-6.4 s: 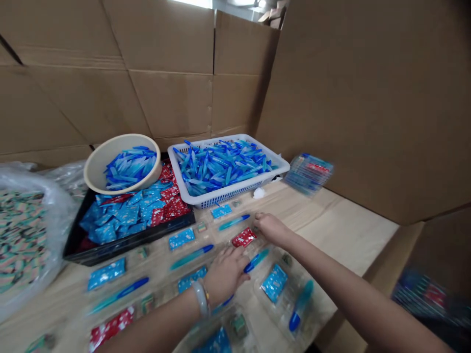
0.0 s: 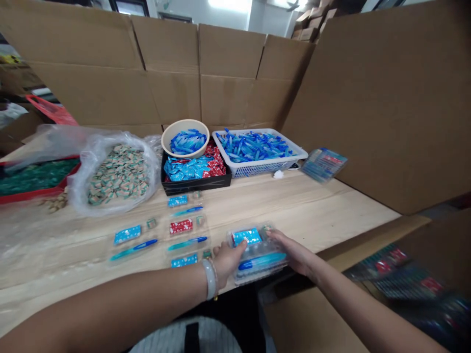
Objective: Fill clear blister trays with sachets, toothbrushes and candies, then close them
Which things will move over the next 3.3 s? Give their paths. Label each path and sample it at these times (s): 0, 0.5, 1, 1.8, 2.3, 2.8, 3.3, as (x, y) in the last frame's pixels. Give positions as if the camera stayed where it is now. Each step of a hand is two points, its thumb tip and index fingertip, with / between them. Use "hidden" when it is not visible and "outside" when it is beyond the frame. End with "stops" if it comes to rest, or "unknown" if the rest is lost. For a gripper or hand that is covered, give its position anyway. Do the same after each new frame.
stack of filled blister trays: (256, 253) (240, 256) (177, 278) (181, 235) (177, 218) (186, 242) (176, 200)
right hand: (267, 231)/(259, 229) (255, 242)/(247, 230) (198, 258)/(197, 248) (199, 215)/(196, 215) (191, 198)/(187, 205) (202, 228)/(195, 226) (194, 188)/(186, 195)

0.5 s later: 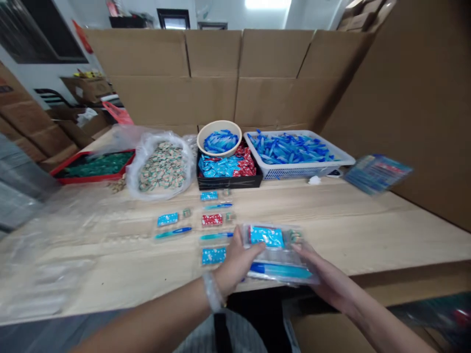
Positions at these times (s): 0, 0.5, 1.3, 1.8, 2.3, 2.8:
stack of filled blister trays: (276, 255) (215, 263) (219, 225) (214, 209) (222, 233) (214, 193)
left hand: (264, 243)/(251, 225) (199, 249)/(205, 238) (210, 218)/(215, 210) (208, 200)/(215, 204) unknown
right hand: (293, 244)/(283, 232) (235, 248)/(231, 240) (237, 209)/(232, 209) (228, 193)/(221, 199) (237, 222)/(229, 220) (231, 184)/(223, 190)

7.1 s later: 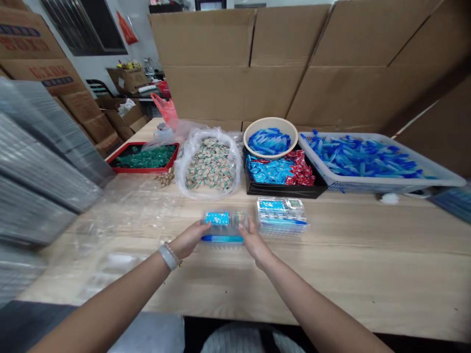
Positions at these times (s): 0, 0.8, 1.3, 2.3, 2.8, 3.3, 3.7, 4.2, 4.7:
stack of filled blister trays: (224, 228) (250, 265) (276, 292) (286, 205) (287, 204) (287, 209) (303, 213) (455, 249) outside
left hand: (218, 222)/(223, 219) (234, 285)/(240, 298) (280, 274)/(277, 256) (292, 190)/(296, 191) (280, 183)/(285, 197) (284, 195)/(284, 204) (304, 204)/(305, 215) (447, 231)/(426, 240) outside/(446, 253)
right hand: (238, 222)/(246, 215) (247, 242)/(245, 235) (284, 263)/(283, 239) (308, 193)/(306, 187) (305, 196)/(300, 195) (312, 195)/(298, 201) (335, 203)/(310, 211) outside outside

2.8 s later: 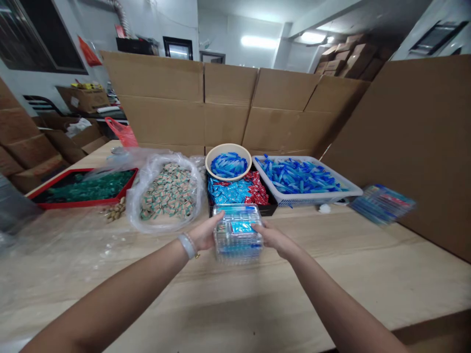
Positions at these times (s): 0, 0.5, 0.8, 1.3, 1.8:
stack of filled blister trays: (237, 231) (238, 236) (252, 238) (361, 252) (396, 283)
left hand: (228, 212)/(236, 224) (233, 223)/(235, 231) (250, 230)/(254, 240) (352, 238)/(345, 246) (397, 263)/(358, 256)
right hand: (252, 221)/(250, 219) (257, 219)/(250, 225) (276, 225)/(260, 234) (389, 240)/(388, 229) (415, 270)/(402, 265)

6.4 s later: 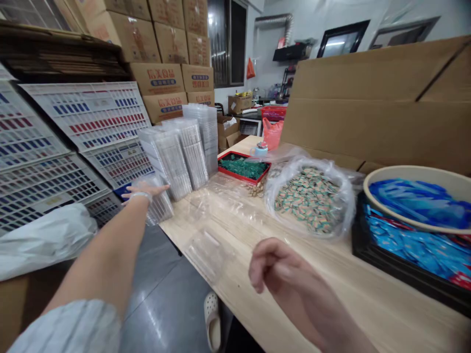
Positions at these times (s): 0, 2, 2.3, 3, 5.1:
stack of empty clear trays: hidden (146, 193) (147, 199) (143, 202) (191, 236)
right hand: (280, 267)/(264, 260) (152, 181)/(160, 181) (152, 183)/(157, 186) (148, 193)/(146, 196) (187, 215)/(191, 221)

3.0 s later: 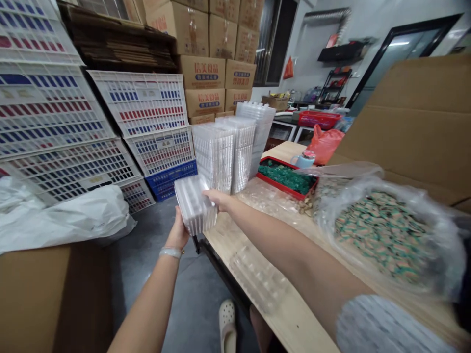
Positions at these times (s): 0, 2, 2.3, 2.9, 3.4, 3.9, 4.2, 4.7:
stack of empty clear trays: (196, 203) (260, 259) (262, 268) outside hidden hidden hidden hidden
left hand: (180, 207)/(195, 206) (234, 267)/(243, 266) (253, 282)/(237, 273) outside unknown
right hand: (203, 195)/(201, 198) (257, 233)/(261, 241) (264, 249)/(268, 258) outside unknown

